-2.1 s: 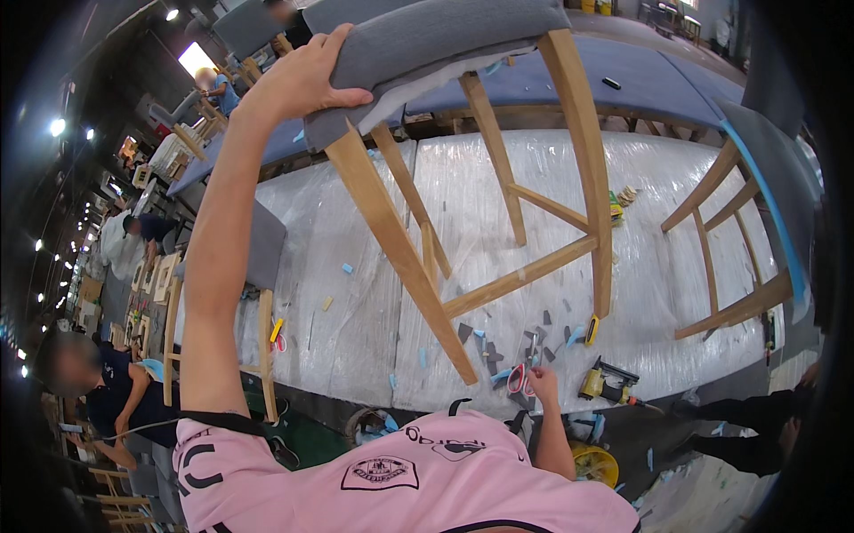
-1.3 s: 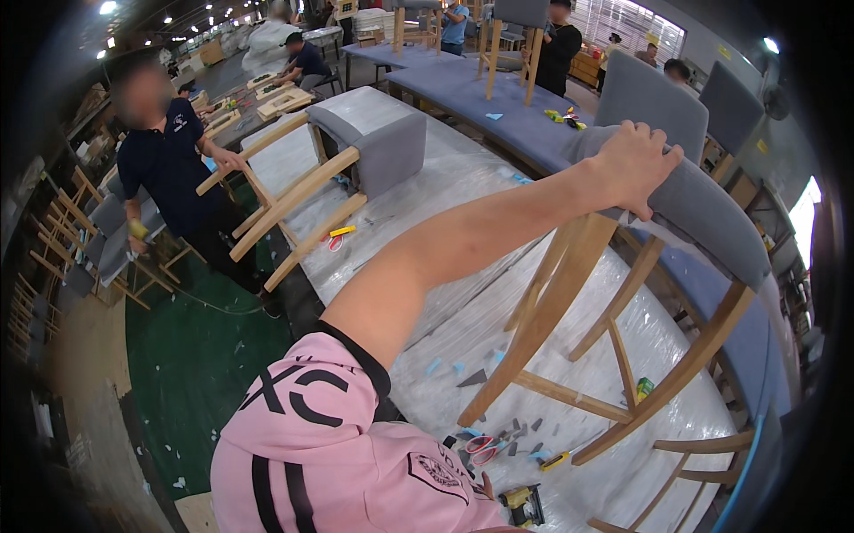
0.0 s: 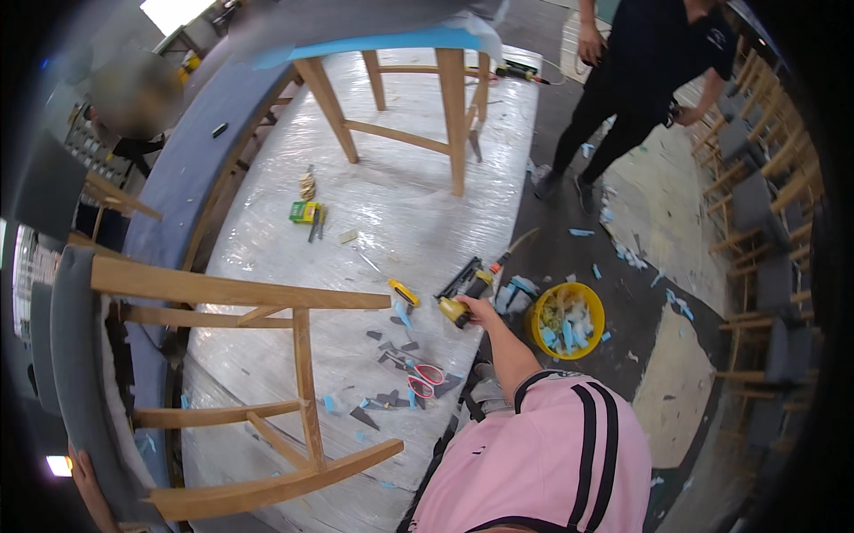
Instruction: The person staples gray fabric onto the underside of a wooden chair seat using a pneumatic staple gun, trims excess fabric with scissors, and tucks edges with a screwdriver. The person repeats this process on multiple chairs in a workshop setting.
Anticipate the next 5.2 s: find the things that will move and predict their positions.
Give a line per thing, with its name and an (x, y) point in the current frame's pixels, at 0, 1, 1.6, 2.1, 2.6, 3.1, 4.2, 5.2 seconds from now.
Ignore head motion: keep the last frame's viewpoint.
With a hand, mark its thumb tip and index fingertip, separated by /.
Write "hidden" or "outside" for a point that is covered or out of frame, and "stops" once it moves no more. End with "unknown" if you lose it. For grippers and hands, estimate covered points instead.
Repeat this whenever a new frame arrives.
wooden chair with gray upholstery: (100, 386) (126, 440) (122, 430) (127, 433) (127, 448) (123, 458) (113, 461) (104, 422)
yellow and black pneumatic staple gun: (466, 293) (308, 245) (222, 484) (226, 500) (213, 491) (189, 488) (180, 489) (438, 292)
left hand: (76, 438)/(66, 423) (147, 453)/(83, 423) (157, 479)/(85, 449) (168, 491)/(97, 457) (163, 498)/(96, 483) (166, 517)/(102, 497) (164, 511)/(101, 494) (109, 521)/(92, 483)
right hand: (456, 296)/(462, 303) (321, 267)/(309, 229) (226, 479)/(200, 462) (226, 491)/(203, 478) (237, 495)/(209, 488) (231, 496)/(190, 489) (219, 500)/(185, 492) (430, 305)/(428, 305)

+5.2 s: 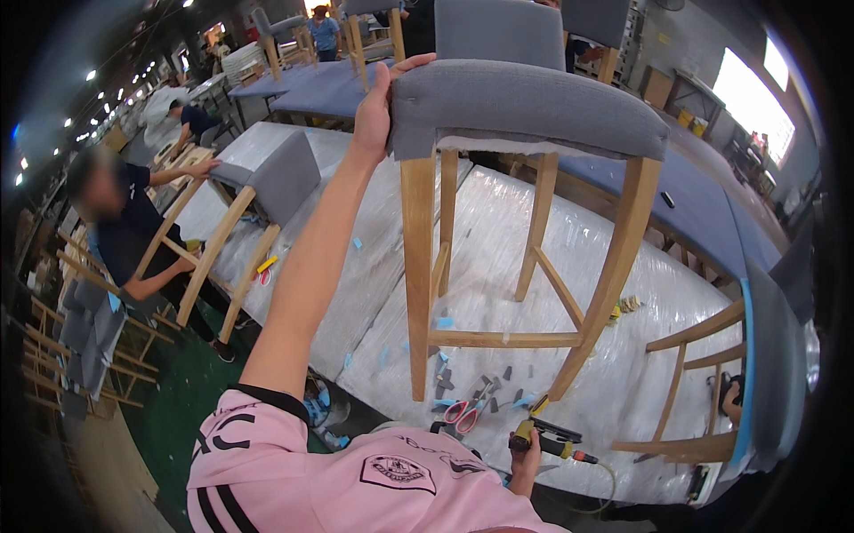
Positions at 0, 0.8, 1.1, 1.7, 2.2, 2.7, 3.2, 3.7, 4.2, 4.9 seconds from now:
wooden chair with gray upholstery: (520, 120) (508, 156) (532, 151) (538, 152) (545, 143) (506, 144) (494, 149) (481, 145) (460, 135) (523, 242)
left hand: (388, 62)/(431, 58) (375, 226)/(399, 219) (390, 208)/(418, 221) (391, 205)/(417, 221) (402, 208)/(417, 214) (378, 194)/(411, 204) (377, 194)/(411, 206) (369, 187)/(407, 192) (354, 191)/(394, 190) (393, 285)/(408, 312)
right hand: (534, 431)/(531, 427) (478, 455)/(475, 450) (463, 470)/(459, 459) (458, 464)/(455, 471) (447, 461)/(448, 455) (481, 481)/(480, 481) (495, 463)/(488, 464) (497, 462)/(489, 462) (483, 470)/(480, 468) (514, 380)/(501, 384)

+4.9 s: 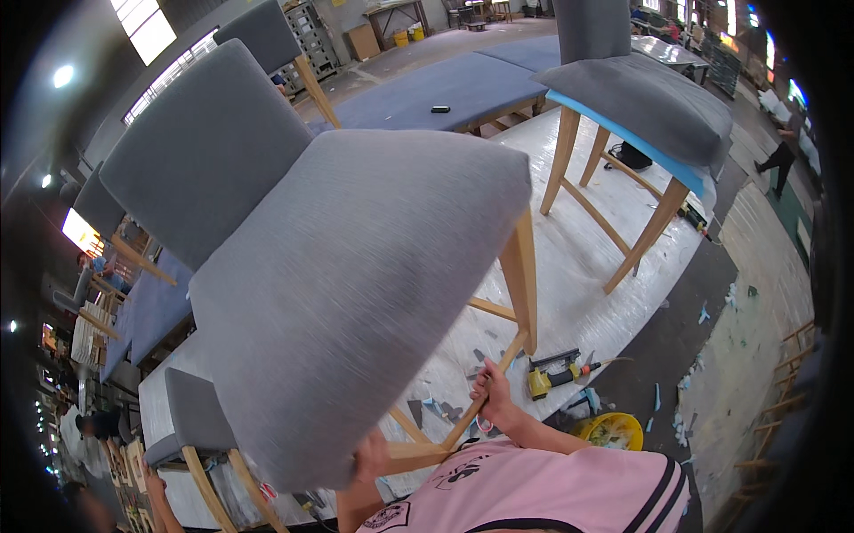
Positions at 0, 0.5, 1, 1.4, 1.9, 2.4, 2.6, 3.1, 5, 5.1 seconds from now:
wooden chair with gray upholstery: (367, 286) (310, 309) (304, 258) (300, 255) (290, 281) (278, 294) (277, 298) (282, 306) (289, 293) (289, 293)
red and white scissors: (484, 421) (485, 419) (485, 416) (496, 406) (465, 444) (334, 482) (314, 497) (310, 503) (416, 434) (461, 374)
left hand: (319, 437)/(349, 443) (334, 425)/(391, 426) (358, 290)/(423, 276) (377, 268)/(421, 250) (362, 280)/(375, 246) (375, 306)/(386, 278) (377, 316)/(389, 291) (376, 316)/(391, 293) (373, 371)/(358, 341) (307, 348)/(255, 297)
right hand: (487, 360)/(482, 372) (446, 352)/(444, 370) (481, 414)/(485, 401) (493, 402)/(497, 393) (478, 412)/(492, 380) (396, 391)/(414, 363) (389, 397)/(410, 368) (381, 404)/(410, 364) (451, 358)/(467, 326) (472, 341)/(476, 324)

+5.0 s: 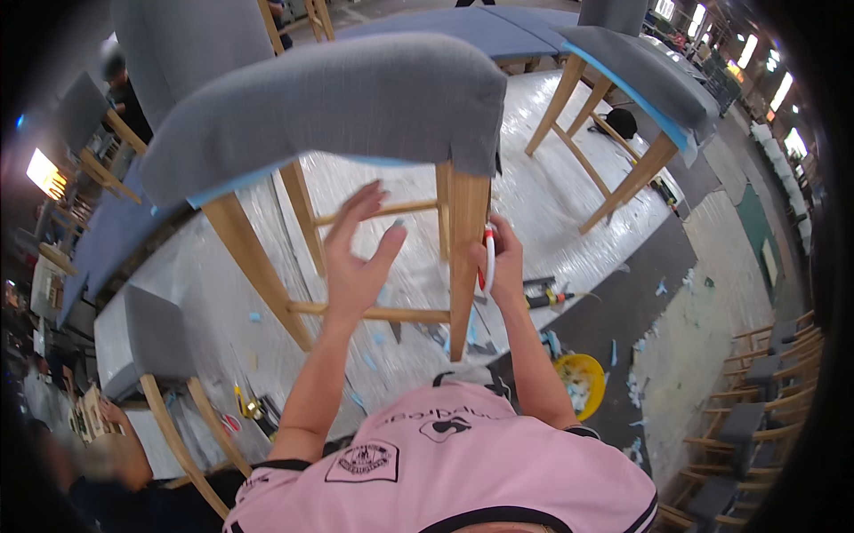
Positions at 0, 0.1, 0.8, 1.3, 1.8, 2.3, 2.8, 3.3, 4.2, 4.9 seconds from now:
wooden chair with gray upholstery: (340, 120) (340, 120) (322, 95) (334, 103) (322, 96) (310, 109) (320, 126) (329, 146) (357, 141) (306, 128)
yellow and black pneumatic staple gun: (540, 293) (540, 293) (540, 293) (540, 293) (540, 293) (540, 293) (540, 293) (540, 293) (537, 277) (537, 255)
red and white scissors: (488, 249) (500, 220) (538, 262) stops
left hand: (407, 216)/(389, 187) (366, 154)/(330, 82) (421, 94)/(427, 13) (487, 81)/(488, 8) (444, 99)/(473, 20) (447, 115)/(473, 24) (459, 135)/(489, 39) (434, 147)/(473, 51) (434, 118)/(458, 27) (441, 110)/(458, 26)
right hand: (466, 229)/(477, 205) (475, 227)/(474, 217) (488, 249)/(482, 243) (444, 115)/(405, 113) (435, 123)/(406, 122) (444, 141)/(426, 133) (443, 152)/(431, 141) (414, 278)/(392, 272) (542, 275)/(535, 278) (464, 234)/(493, 230)

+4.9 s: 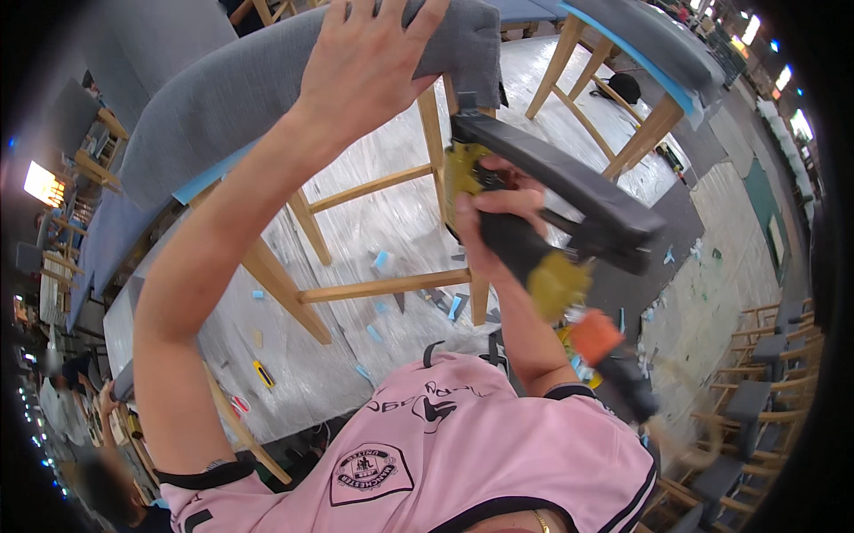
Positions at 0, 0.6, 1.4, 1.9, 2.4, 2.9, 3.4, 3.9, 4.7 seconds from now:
wooden chair with gray upholstery: (294, 100) (289, 100) (273, 102) (292, 95) (349, 101) (376, 68) (341, 66) (319, 78) (349, 90)
yellow and black pneumatic staple gun: (534, 213) (461, 187) (480, 182) (553, 256) stops
red and white scissors: (493, 262) (493, 262) (493, 262) (493, 262) (493, 262) (486, 265) (596, 127) (613, 113) (572, 108)
left hand: (431, 72)/outside (419, 76)/(461, 3) (422, 80)/(455, 2) (411, 57)/outside (423, 165)/(353, 145) (465, 151)/(416, 145) (468, 104)/(437, 104) (470, 97)/(474, 124) (484, 104)/(480, 119)
right hand: (460, 198)/(489, 192) (415, 183)/(434, 165) (427, 187)/(444, 172) (541, 253)/(543, 248) (528, 281)/(536, 285) (468, 274)/(475, 268) (571, 151)/(541, 142) (598, 128)/(553, 120) (549, 126)/(519, 104)

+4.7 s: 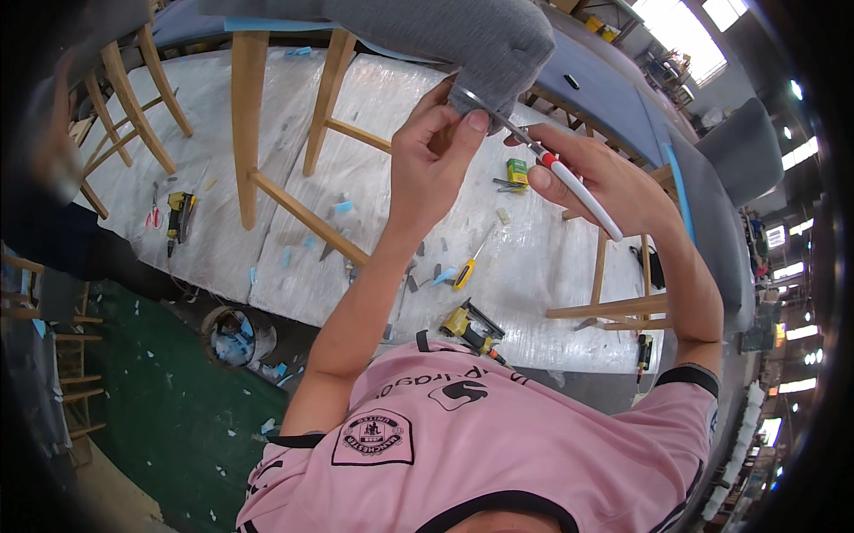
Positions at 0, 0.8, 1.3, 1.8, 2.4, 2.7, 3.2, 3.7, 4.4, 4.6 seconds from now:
wooden chair with gray upholstery: (400, 33) (442, 44) (448, 60) (439, 51) (470, 51) (474, 43) (479, 46) (434, 58) (447, 56) (453, 55)
red and white scissors: (544, 157) (606, 139) (601, 118) (601, 119) (624, 169) (521, 257) (520, 275) stops
yellow-handled screwdriver: (471, 263) (471, 263) (471, 263) (471, 263) (471, 263) (471, 263) (478, 258) (512, 245) (511, 261) (468, 256)
gray fabric offcut: hidden hidden hidden (468, 127) (468, 186) (440, 170) hidden hidden hidden hidden
left hand: (486, 118)/(479, 134) (489, 148)/(466, 134) (500, 128)/(461, 145) (486, 137)/(454, 124) (473, 156)/(455, 164) (441, 165)/(397, 127) (505, 86)/(524, 30) (460, 110)/outside (465, 123)/(527, 44) (470, 131)/(525, 44)
right hand: (524, 176)/(528, 153) (564, 177)/(536, 124) (558, 149)/(512, 110) (557, 143)/(514, 111) (532, 203)/(509, 188) (483, 276)/(497, 265) (457, 271)/(472, 257) (488, 274)/(482, 243) (484, 286)/(468, 262) (447, 278)/(432, 252)

